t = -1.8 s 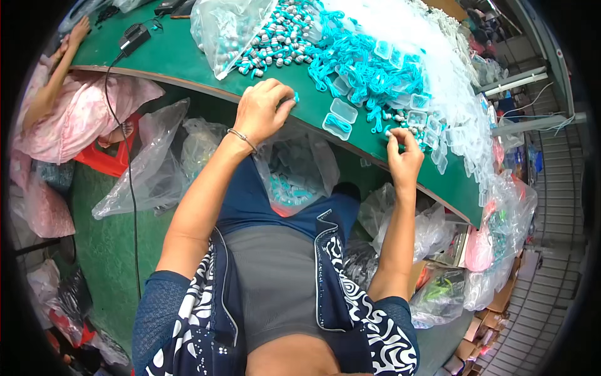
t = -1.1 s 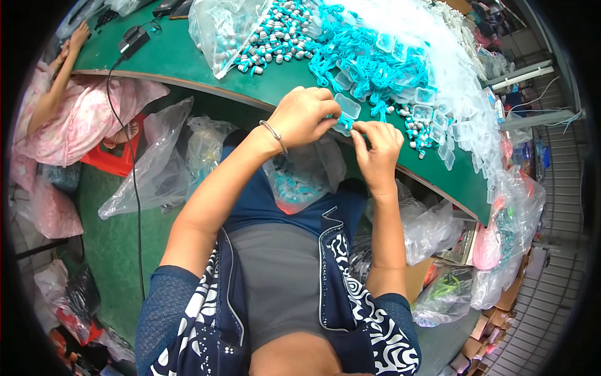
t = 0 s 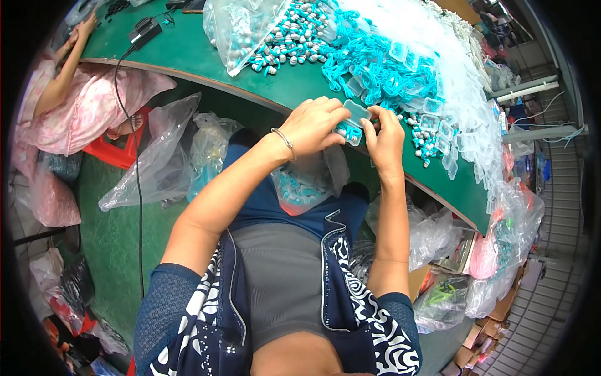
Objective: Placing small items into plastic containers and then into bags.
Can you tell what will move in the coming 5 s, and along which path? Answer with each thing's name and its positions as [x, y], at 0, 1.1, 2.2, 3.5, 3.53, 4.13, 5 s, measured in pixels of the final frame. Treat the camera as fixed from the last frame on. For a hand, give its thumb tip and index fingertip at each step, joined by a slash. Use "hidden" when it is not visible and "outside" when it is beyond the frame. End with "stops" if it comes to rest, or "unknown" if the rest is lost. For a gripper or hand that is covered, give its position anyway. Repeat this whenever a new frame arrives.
clear plastic hinged case: [352, 123] [348, 163] hidden hidden hidden hidden hidden
clear plastic hinged case: [432, 106] [432, 106] [442, 102] [351, 124] stops
coiled turquoise cord: hidden [386, 119] [386, 119] [386, 119] [387, 120] [351, 132] [353, 132]
left hand: [341, 140]/[349, 115] [341, 167]/[335, 158] [363, 164]/[374, 154] [345, 146]/[351, 118] [345, 146]/[351, 118] [342, 148]/[355, 110] [341, 146]/[353, 114]
right hand: [362, 121]/[368, 111] [434, 115]/[447, 107] [447, 105]/[448, 97] [388, 130]/[393, 127] [389, 131]/[393, 127] [366, 142]/[366, 135] [397, 122]/[401, 117]

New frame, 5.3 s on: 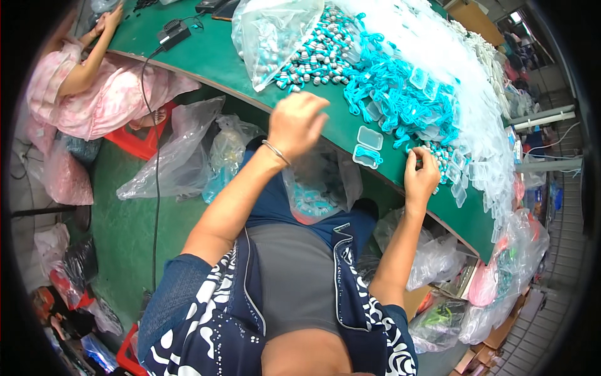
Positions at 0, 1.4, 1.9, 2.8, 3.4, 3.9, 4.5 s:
clear plastic hinged case: [368, 148] [368, 146] [369, 147] [368, 149] [367, 157] [361, 157] [348, 183]
turquoise and grey earplug: [409, 150] [376, 159] [373, 162] [369, 163] hidden hidden hidden
left hand: [323, 118]/[326, 105] [357, 153]/[361, 147] [359, 165]/[366, 145] [355, 167]/[364, 145] [356, 163]/[367, 140] [355, 157]/[355, 150] [343, 185]/[342, 177]
right hand: [411, 153]/[414, 151] [376, 166]/[380, 161] [387, 166]/[389, 158] [384, 162]/[388, 146] [371, 164]/[378, 149] [361, 164]/[366, 154] [444, 179]/[450, 171]

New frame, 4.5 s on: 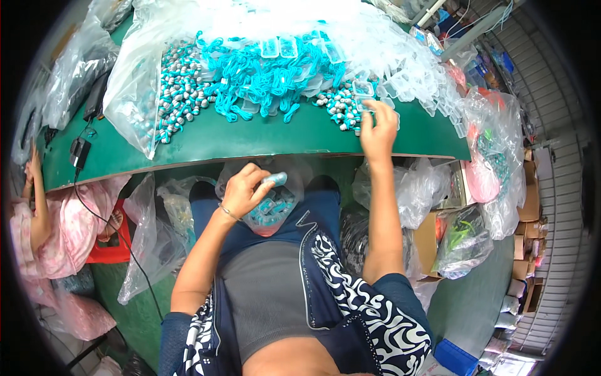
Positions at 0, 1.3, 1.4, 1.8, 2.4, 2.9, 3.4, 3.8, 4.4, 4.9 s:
clear plastic hinged case: [368, 97] [263, 144] [265, 146] [258, 136] [265, 132] [268, 139] stops
coiled turquoise cord: hidden [288, 111] [288, 111] [288, 111] [293, 117] [291, 122] [264, 145] stops
left hand: [271, 184]/[268, 177] [251, 160]/[245, 145] [257, 163]/[250, 147] [255, 152]/[251, 135] [274, 149]/[258, 135] [269, 158]/[262, 127] [268, 158]/[266, 122] [221, 127]/[214, 117] [219, 126]/[214, 125] [216, 132]/[213, 128]
right hand: [358, 115]/[358, 104] [286, 142]/[279, 135] [285, 147]/[280, 140] [266, 151]/[271, 146] [303, 118]/[300, 110] [304, 125]/[303, 120] [281, 144]/[278, 137] [288, 137]/[286, 129] [310, 133]/[308, 129] [351, 132]/[352, 127]

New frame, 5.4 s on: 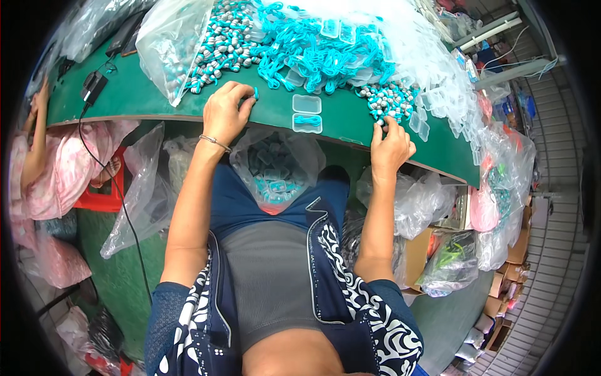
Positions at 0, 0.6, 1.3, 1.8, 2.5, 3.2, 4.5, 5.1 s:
clear plastic hinged case: [307, 114] [307, 114] [307, 114] [307, 114] [307, 114] [309, 116] [306, 126] [303, 127]
turquoise and grey earplug: [255, 93] [256, 93] [260, 95] [299, 116] [304, 124] [304, 129] hidden hidden
turquoise and grey earplug: hidden hidden [367, 111] [336, 121] [317, 123] [316, 129] hidden hidden
left hand: [252, 100]/[250, 94] [252, 99]/[250, 93] [257, 102]/[255, 96] [291, 121]/[292, 113] [300, 127]/[301, 118] [301, 137]/[304, 117] [302, 134]/[302, 112] [298, 135]/[294, 124]
right hand: [376, 127]/[385, 120] [373, 113]/[377, 105] [367, 113]/[367, 107] [339, 123]/[340, 117] [318, 126]/[320, 118] [319, 110]/[321, 98] [314, 132]/[317, 122] [309, 129]/[308, 117]

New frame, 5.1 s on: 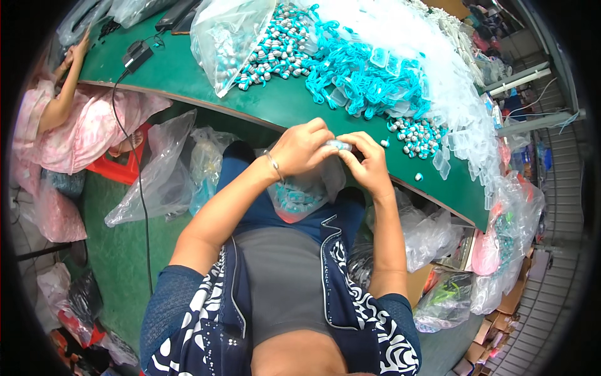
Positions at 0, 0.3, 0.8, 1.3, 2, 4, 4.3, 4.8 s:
clear plastic hinged case: [339, 146] [319, 176] hidden hidden hidden hidden hidden hidden
clear plastic hinged case: [386, 61] [388, 61] [363, 86] [338, 130] stops
coiled turquoise cord: hidden hidden hidden hidden [367, 115] [338, 136] stops
turquoise and grey earplug: hidden hidden hidden hidden hidden [296, 105] [297, 104] [325, 125]
turquoise and grey earplug: [384, 144] [384, 144] hidden hidden hidden [384, 143] [378, 140] [371, 138]
left hand: [332, 152]/[331, 141] [317, 180]/[311, 173] [312, 166]/[315, 161] [328, 147]/[332, 120] [332, 149]/[331, 125] [294, 101]/[296, 95] [292, 104]/[295, 99] [320, 126]/[320, 122]
right hand: [343, 148]/[345, 136] [382, 81]/[386, 72] [370, 104]/[369, 99] [358, 129]/[354, 120] [354, 115]/[358, 111] [387, 147]/[391, 141] [379, 146]/[380, 138] [370, 146]/[374, 139]

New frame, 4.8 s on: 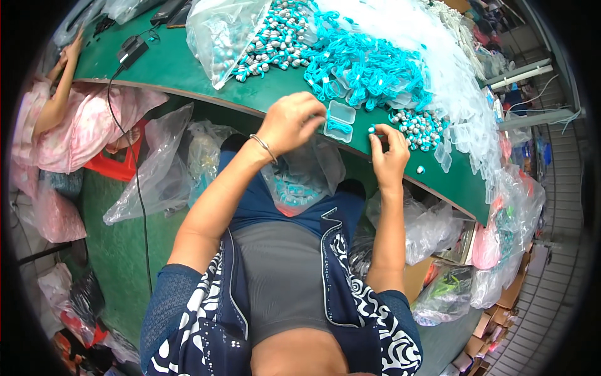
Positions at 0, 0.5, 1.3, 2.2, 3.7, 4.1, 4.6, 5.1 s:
clear plastic hinged case: [339, 122] [341, 121] [340, 131] [304, 175] hidden hidden hidden hidden
clear plastic hinged case: [443, 157] [443, 157] [443, 157] [440, 150] [367, 145] [365, 133] stops
turquoise and grey earplug: [325, 117] [334, 130] hidden hidden hidden hidden hidden hidden
turquoise and grey earplug: [372, 130] [346, 134] hidden hidden hidden hidden hidden hidden
turquoise and grey earplug: [421, 169] [421, 169] [421, 169] [421, 169] [421, 169] [421, 169] [399, 150] [375, 129]
left hand: [320, 118]/[320, 113] [332, 138]/[335, 124] [333, 138]/[338, 116] [305, 176]/[303, 167] [351, 146]/[372, 127] [362, 153]/[356, 124] [344, 129]/[344, 116] [320, 80]/[330, 79]
right hand: [370, 138]/[375, 131] [356, 132]/[355, 125] [346, 140]/[350, 127] [431, 156]/[447, 148] [375, 133]/[375, 128] [426, 160]/[431, 154] [400, 154]/[400, 148] [374, 134]/[375, 128]

